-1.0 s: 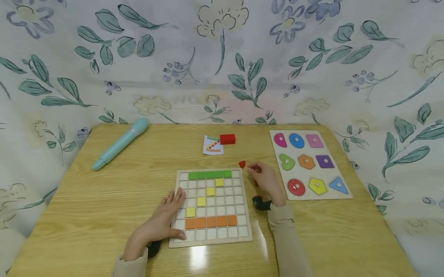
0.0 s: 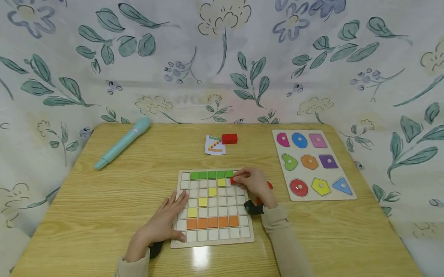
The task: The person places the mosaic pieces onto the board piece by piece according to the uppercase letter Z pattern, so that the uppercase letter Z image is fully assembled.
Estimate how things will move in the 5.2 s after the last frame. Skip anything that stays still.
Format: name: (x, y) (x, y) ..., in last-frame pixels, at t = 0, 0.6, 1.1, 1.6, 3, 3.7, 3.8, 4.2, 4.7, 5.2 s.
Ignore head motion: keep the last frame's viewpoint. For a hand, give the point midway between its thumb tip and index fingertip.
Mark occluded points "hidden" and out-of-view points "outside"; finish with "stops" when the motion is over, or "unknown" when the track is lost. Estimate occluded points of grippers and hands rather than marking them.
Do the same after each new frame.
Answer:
red quarter-circle mosaic piece: (269, 185) (268, 185) (268, 185) (263, 181) (221, 191) stops
red quarter-circle mosaic piece: hidden hidden (257, 184) (257, 184) (257, 184) (253, 181) (253, 181) (249, 178) (252, 178) (237, 176)
right hand: (230, 177) (234, 173) (263, 185) (259, 181) (218, 189) (248, 181) (248, 181) (248, 179) (247, 179) (237, 180)

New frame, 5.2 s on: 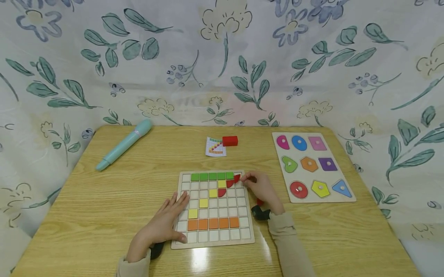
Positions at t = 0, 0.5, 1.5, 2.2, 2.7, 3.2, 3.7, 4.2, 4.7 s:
red quarter-circle mosaic piece: (237, 178) (214, 174) (225, 169) (214, 203) stops
red quarter-circle mosaic piece: (260, 202) (260, 202) (260, 202) (260, 202) (260, 202) (260, 202) (258, 203) (253, 199) (251, 190)
right hand: (238, 181) (224, 177) (220, 171) (206, 200) (205, 200) (237, 187) (254, 199) (247, 194) (246, 186)

